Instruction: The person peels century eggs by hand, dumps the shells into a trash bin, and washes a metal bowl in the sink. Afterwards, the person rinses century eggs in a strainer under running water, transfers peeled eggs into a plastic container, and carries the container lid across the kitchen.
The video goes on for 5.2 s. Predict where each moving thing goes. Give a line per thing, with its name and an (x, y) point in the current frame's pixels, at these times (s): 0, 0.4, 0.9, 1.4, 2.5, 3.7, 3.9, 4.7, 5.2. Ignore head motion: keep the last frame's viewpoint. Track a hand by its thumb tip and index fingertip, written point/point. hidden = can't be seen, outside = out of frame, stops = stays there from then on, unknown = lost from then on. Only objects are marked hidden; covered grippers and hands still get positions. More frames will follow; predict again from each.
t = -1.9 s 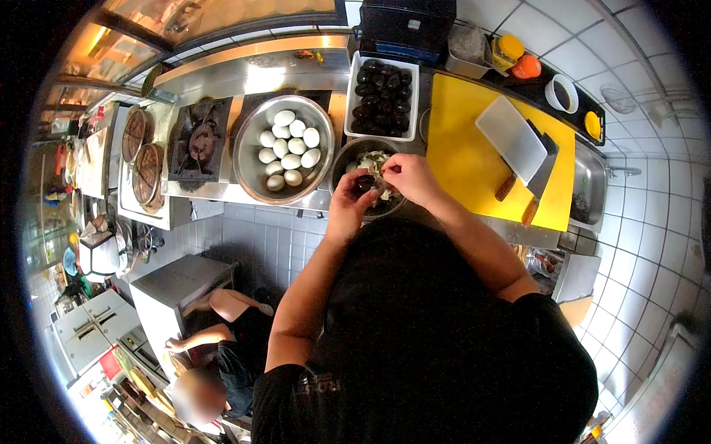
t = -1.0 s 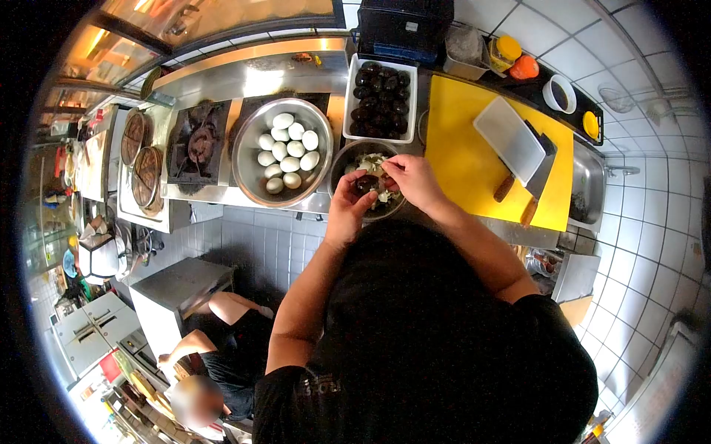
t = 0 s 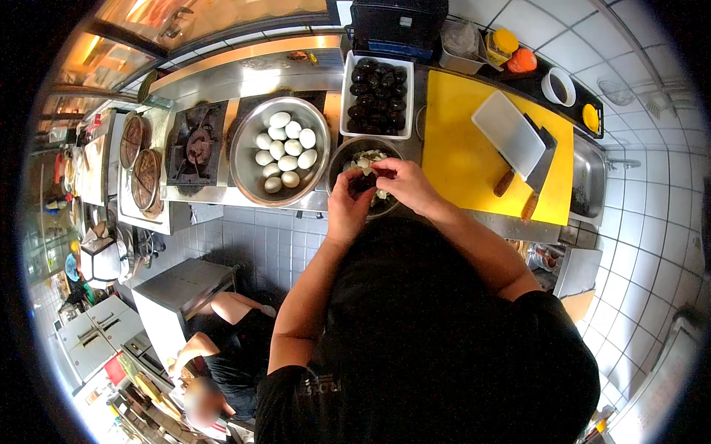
dark peeled century egg: (363, 181) (359, 181) (348, 184) (348, 186) (377, 156) hidden hidden hidden hidden
small steel bowl: (367, 176) (367, 176) (367, 176) (367, 176) (367, 176) (364, 176) (365, 177) (368, 188) (444, 228)
left hand: (371, 189)/(359, 172) (367, 189)/(356, 171) (345, 184)/(347, 173) (337, 178)/(357, 174) (366, 194)/(357, 175) (285, 174)/(280, 167) (313, 181)/(310, 175) (354, 221)/(354, 215) (407, 244)/(411, 237)
right hand: (378, 182)/(373, 170) (381, 178)/(374, 167) (386, 169)/(382, 158) (369, 181)/(366, 164) (385, 151)/(382, 155) (381, 181)/(377, 168) (383, 180)/(370, 167) (425, 172)/(424, 165) (467, 258)/(470, 258)

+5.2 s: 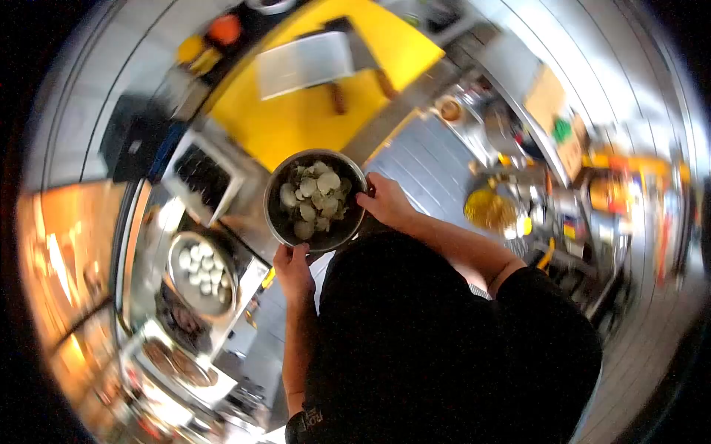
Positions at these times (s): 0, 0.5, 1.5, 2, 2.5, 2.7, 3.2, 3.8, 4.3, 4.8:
small steel bowl: (315, 201) (479, 266) (463, 296) (474, 304) (497, 228) (508, 180) (481, 25) (407, 4) outside outside
left hand: (303, 246)/(302, 237) (408, 256)/(401, 253) (406, 298)/(404, 300) (435, 287)/(432, 289) (441, 260)/(435, 248) (406, 209)/(397, 198) (398, 131)/(388, 119) (440, 58)/(434, 52) outside outside
right hand: (358, 197)/(366, 191) (491, 289)/(492, 291) (470, 294)/(471, 297) (481, 307)/(484, 308) (505, 248)/(506, 247) (518, 203)/(520, 200) (501, 50)/(497, 52) (428, 18)/(432, 21) outside outside

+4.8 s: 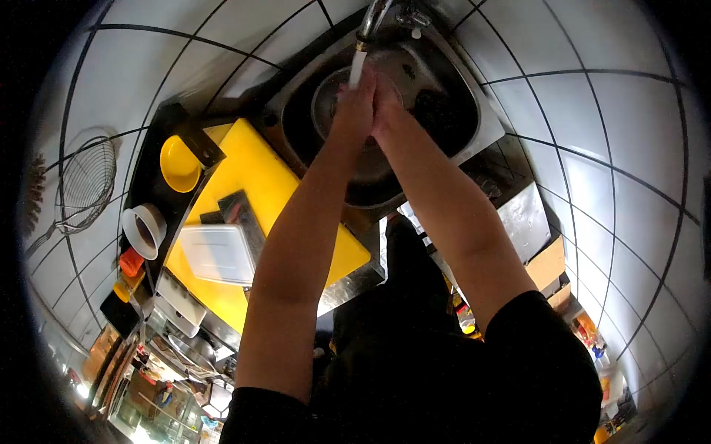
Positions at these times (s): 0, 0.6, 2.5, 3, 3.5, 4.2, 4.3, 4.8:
small steel bowl: (353, 108) (356, 108) (380, 103) (380, 103) (380, 103) (380, 103) (380, 103) (396, 109)
white rectangular plastic tub: (178, 303) (178, 303) (178, 303) (178, 303) (178, 305) (209, 357) (207, 361) (307, 196)
left hand: (367, 84)/(361, 83) (337, 130)/(334, 129) (335, 148)/(320, 122) (221, 287)/(202, 284) (194, 323)/(198, 322) (233, 387)/(226, 368) (228, 396)/(219, 371) (260, 259)/(253, 229)
right hand: (371, 66)/(351, 72) (379, 81)/(393, 70) (432, 66)/(425, 67) (387, 149)/(403, 125) (390, 239)/(404, 211) (383, 172)/(397, 161) (385, 157)/(393, 153) (422, 133)/(433, 128)

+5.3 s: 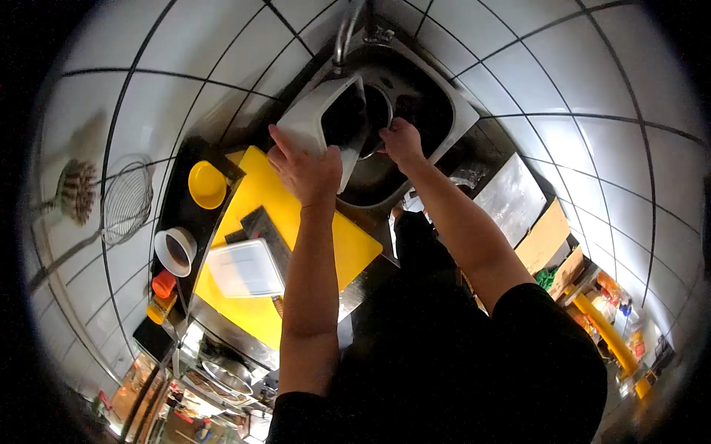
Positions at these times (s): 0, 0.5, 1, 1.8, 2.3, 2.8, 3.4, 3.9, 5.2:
white rectangular plastic tub: (322, 131) (362, 111) (344, 119) (356, 117) (353, 106) (316, 126) (325, 140) (308, 127) (296, 220)
left hand: (324, 149)/(269, 126) (365, 148)/(337, 106) (352, 166)/(310, 133) (316, 153)/(311, 147) (310, 138)/(305, 127) (286, 154)/(252, 146) (318, 147)/(276, 126) (311, 166)/(271, 137) (323, 276)/(279, 273)
right hand: (381, 131)/(383, 130) (386, 136)/(387, 137) (400, 131)/(405, 119) (391, 67)/(394, 55) (409, 66)/(409, 47) (349, 151)/(343, 142) (341, 82)/(330, 90) (348, 84)/(343, 91) (398, 43)/(394, 43)

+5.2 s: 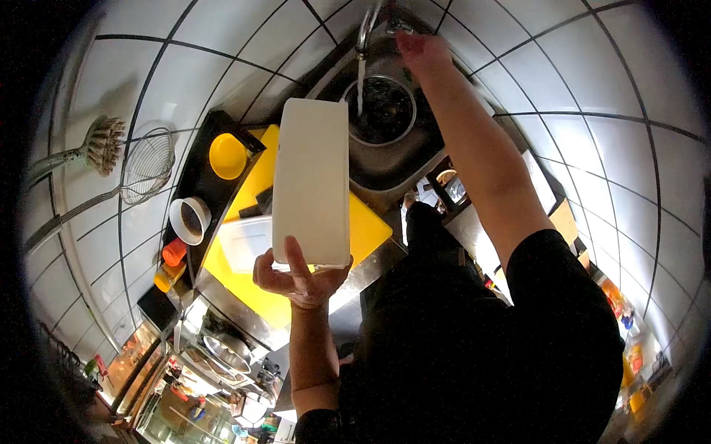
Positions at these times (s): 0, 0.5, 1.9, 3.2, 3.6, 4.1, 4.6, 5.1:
white rectangular plastic tub: (312, 183) (314, 226) (223, 384) (223, 384) (223, 374) (229, 367) (239, 348) (241, 342)
left hand: (332, 246)/(291, 234) (367, 266)/(360, 252) (247, 365)/(253, 353) (245, 368)/(237, 367) (241, 372)/(223, 379) (238, 371)/(227, 373) (245, 358)/(243, 354) (258, 347)/(258, 336)
right hand: (419, 37)/(416, 37) (406, 65)/(404, 64) (316, 259)/(321, 235) (241, 322)/(231, 309) (243, 329)/(237, 313) (250, 325)/(240, 315) (261, 316)/(253, 302) (260, 311)/(251, 296)

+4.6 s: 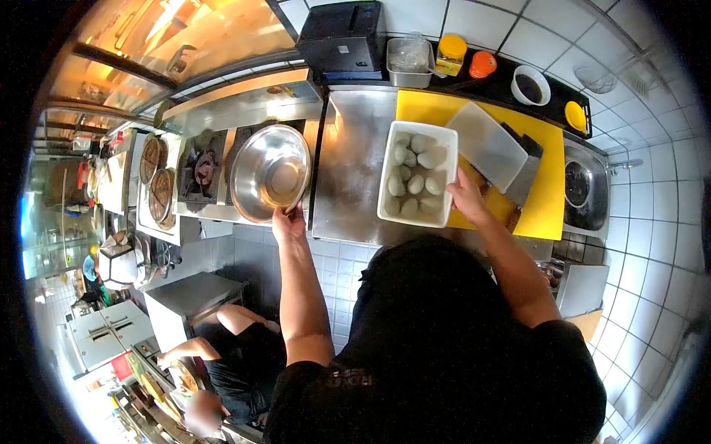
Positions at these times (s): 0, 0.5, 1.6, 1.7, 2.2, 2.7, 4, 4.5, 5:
white rectangular plastic tub: (418, 174) (426, 175) (424, 172) (424, 172) (424, 172) (420, 173) (347, 156) (358, 154) (358, 154)
left hand: (281, 203)/(285, 197) (382, 205)/(383, 197) (422, 181)/(420, 162) (430, 175)/(426, 158) (421, 181)/(415, 160) (394, 209)/(401, 214) (340, 193)/(336, 203) (568, 211)/(558, 198) (581, 183)/(568, 174)
right hand: (446, 186)/(446, 169) (448, 182)/(452, 164) (534, 239)/(540, 230) (536, 249)/(542, 240) (543, 258)/(548, 251) (541, 242)/(547, 234) (561, 246)/(565, 239) (591, 213)/(595, 209) (585, 182)/(581, 187)

